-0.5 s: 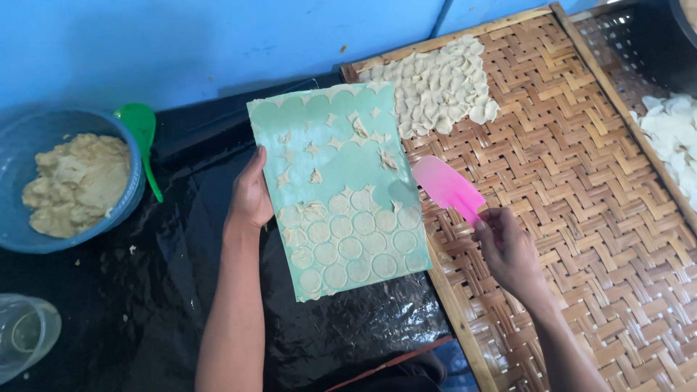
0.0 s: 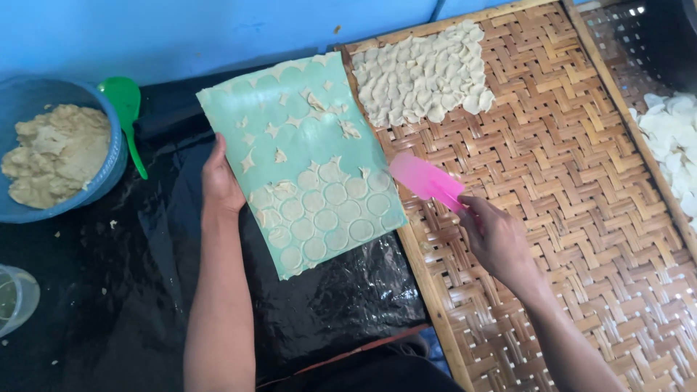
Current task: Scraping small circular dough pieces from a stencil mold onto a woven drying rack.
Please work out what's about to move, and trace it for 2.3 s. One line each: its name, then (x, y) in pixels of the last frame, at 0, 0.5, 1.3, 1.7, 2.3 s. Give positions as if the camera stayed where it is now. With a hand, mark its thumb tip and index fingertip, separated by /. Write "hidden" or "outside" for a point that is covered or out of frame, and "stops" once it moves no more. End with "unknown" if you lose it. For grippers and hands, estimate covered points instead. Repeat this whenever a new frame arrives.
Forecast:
pink spatula: (432, 183) (411, 187) (415, 146) (442, 181) (436, 184)
right hand: (461, 213)/(463, 200) (448, 204)/(436, 183) (441, 168)/(443, 153) (467, 207)/(473, 193) (459, 210)/(464, 199)

